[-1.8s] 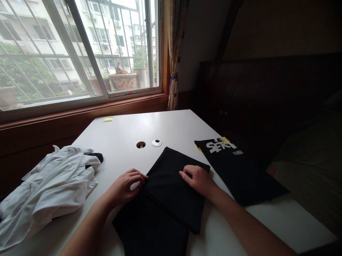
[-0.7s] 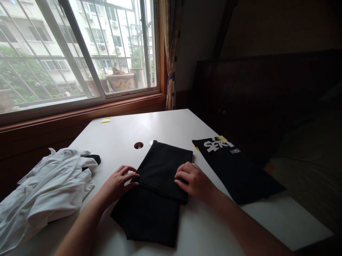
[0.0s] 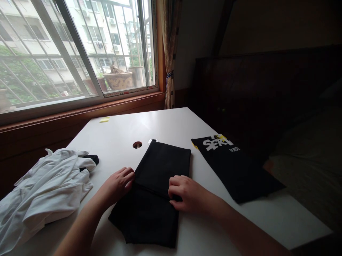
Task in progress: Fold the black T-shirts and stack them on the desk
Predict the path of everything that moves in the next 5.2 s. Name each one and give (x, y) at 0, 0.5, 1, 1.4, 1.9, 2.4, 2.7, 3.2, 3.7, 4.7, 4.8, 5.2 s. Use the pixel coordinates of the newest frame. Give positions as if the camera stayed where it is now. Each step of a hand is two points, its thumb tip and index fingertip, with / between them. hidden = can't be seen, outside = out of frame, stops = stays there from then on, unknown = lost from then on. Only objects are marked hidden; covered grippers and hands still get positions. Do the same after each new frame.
plain black folded T-shirt: (156, 191) (159, 182) (160, 181) (160, 181) (161, 181) (161, 180) (160, 180) (162, 181) (161, 179) (161, 165) (161, 165) (161, 170)
left hand: (131, 181)/(135, 182) (134, 181)/(136, 183) (136, 186)/(139, 180) (136, 184)/(137, 183) (139, 177)/(138, 169) (138, 174)/(138, 168) (139, 178)/(139, 173) (140, 176)/(140, 167) (137, 173)/(139, 170) (137, 171)/(140, 173) (134, 168)/(138, 170) (130, 175)/(133, 179)
right hand: (174, 201)/(174, 200) (180, 177)/(177, 176) (182, 172)/(179, 169) (181, 170)/(184, 173) (183, 168)/(182, 165) (184, 164)/(184, 165) (185, 169)/(186, 168) (183, 169)/(183, 162) (185, 165)/(183, 164) (183, 165)/(180, 166) (186, 162)/(181, 163) (189, 166)/(187, 172)

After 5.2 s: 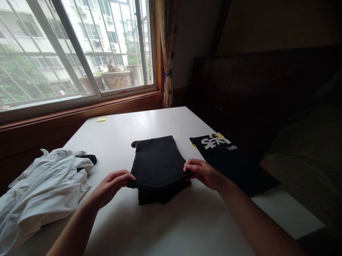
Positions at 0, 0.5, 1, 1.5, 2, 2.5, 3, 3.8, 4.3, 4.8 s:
plain black folded T-shirt: (160, 169) (161, 172) (160, 173) (161, 172) (164, 174) (165, 179) stops
left hand: (129, 174)/(132, 178) (133, 196)/(138, 201) (133, 198)/(133, 208) (149, 194)/(150, 196) (145, 203)/(153, 200) (141, 199)/(148, 200) (152, 205)/(162, 206) stops
right hand: (188, 165)/(186, 170) (184, 173)/(188, 180) (189, 184)/(189, 188) (182, 185)/(182, 185) (185, 196)/(182, 196) (172, 177)/(171, 177) (167, 177)/(166, 178) (168, 176)/(167, 177) (169, 172)/(169, 174) (179, 163)/(179, 165)

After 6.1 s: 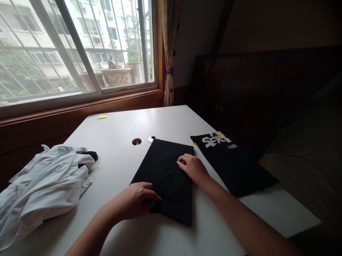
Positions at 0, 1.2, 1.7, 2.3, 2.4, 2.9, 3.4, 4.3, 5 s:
plain black folded T-shirt: (166, 178) (166, 178) (166, 179) (160, 188) (160, 189) (155, 200) (155, 201) (161, 201) (160, 201)
left hand: (150, 201)/(162, 202) (154, 207)/(162, 201) (152, 212)/(163, 201) (159, 236)/(168, 228) (162, 219)/(170, 213) (143, 177)/(142, 162) (120, 166)/(121, 159) (141, 178)/(145, 165) (131, 167)/(132, 157)
right hand: (179, 162)/(179, 164) (182, 160)/(178, 160) (182, 160)/(176, 162) (175, 174)/(170, 170) (174, 179)/(168, 173) (171, 200)/(162, 188) (173, 190)/(166, 183) (170, 169)/(168, 157) (174, 168)/(173, 159)

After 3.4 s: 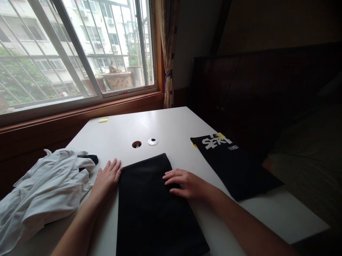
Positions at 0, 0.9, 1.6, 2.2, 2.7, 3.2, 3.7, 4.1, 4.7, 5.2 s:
plain black folded T-shirt: (154, 204) (160, 205) (159, 204) (159, 205) (163, 204) (166, 202) (166, 202) (168, 199) (186, 203) (223, 194)
left hand: (120, 169)/(121, 162) (140, 181)/(144, 168) (131, 170)/(131, 160) (130, 169)/(130, 161) (132, 170)/(131, 162) (133, 169)/(133, 161) (133, 168)/(132, 160) (134, 168)/(129, 157) (157, 194)/(161, 179) (184, 186)/(182, 161)
right hand: (172, 194)/(166, 187) (169, 172)/(168, 159) (174, 171)/(172, 161) (174, 175)/(171, 164) (176, 173)/(172, 161) (175, 172)/(176, 158) (175, 173)/(175, 156) (176, 174)/(175, 156) (199, 190)/(190, 169) (233, 172)/(225, 152)

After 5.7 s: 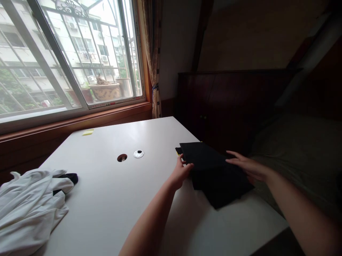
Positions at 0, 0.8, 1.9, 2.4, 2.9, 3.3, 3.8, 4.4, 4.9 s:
left hand: (194, 162)/(185, 152) (216, 198)/(221, 194) (216, 199)/(219, 193) (218, 227)/(216, 200) (154, 208)/(163, 203) (145, 201)/(152, 200) (146, 203)/(154, 203) stops
right hand: (228, 158)/(226, 151) (232, 168)/(228, 159) (215, 155)/(212, 149) (215, 158)/(212, 151) (183, 154)/(182, 147) (178, 156)/(174, 149) (198, 144)/(198, 140) (178, 164)/(174, 153) (204, 161)/(206, 153)

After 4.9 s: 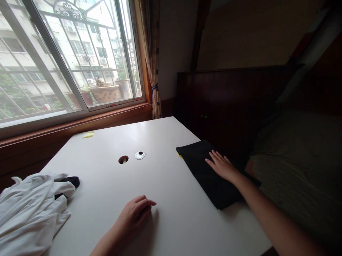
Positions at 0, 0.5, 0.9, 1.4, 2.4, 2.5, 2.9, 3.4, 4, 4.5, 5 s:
left hand: (149, 206)/(156, 206) (149, 206)/(156, 207) (149, 206)/(157, 206) (149, 206)/(157, 207) (149, 206)/(156, 208) (149, 206)/(156, 208) (149, 206)/(156, 207) (149, 206)/(157, 207) (148, 207)/(156, 208) (121, 189)/(129, 183) (31, 207)/(9, 206)
right hand: (206, 161)/(208, 152) (207, 160)/(209, 152) (182, 165)/(181, 154) (178, 157)/(177, 149) (211, 175)/(201, 167) (206, 171)/(199, 163) (196, 154)/(195, 148) (205, 156)/(204, 149) (213, 177)/(208, 165) (173, 203)/(163, 201) (174, 205)/(163, 202)

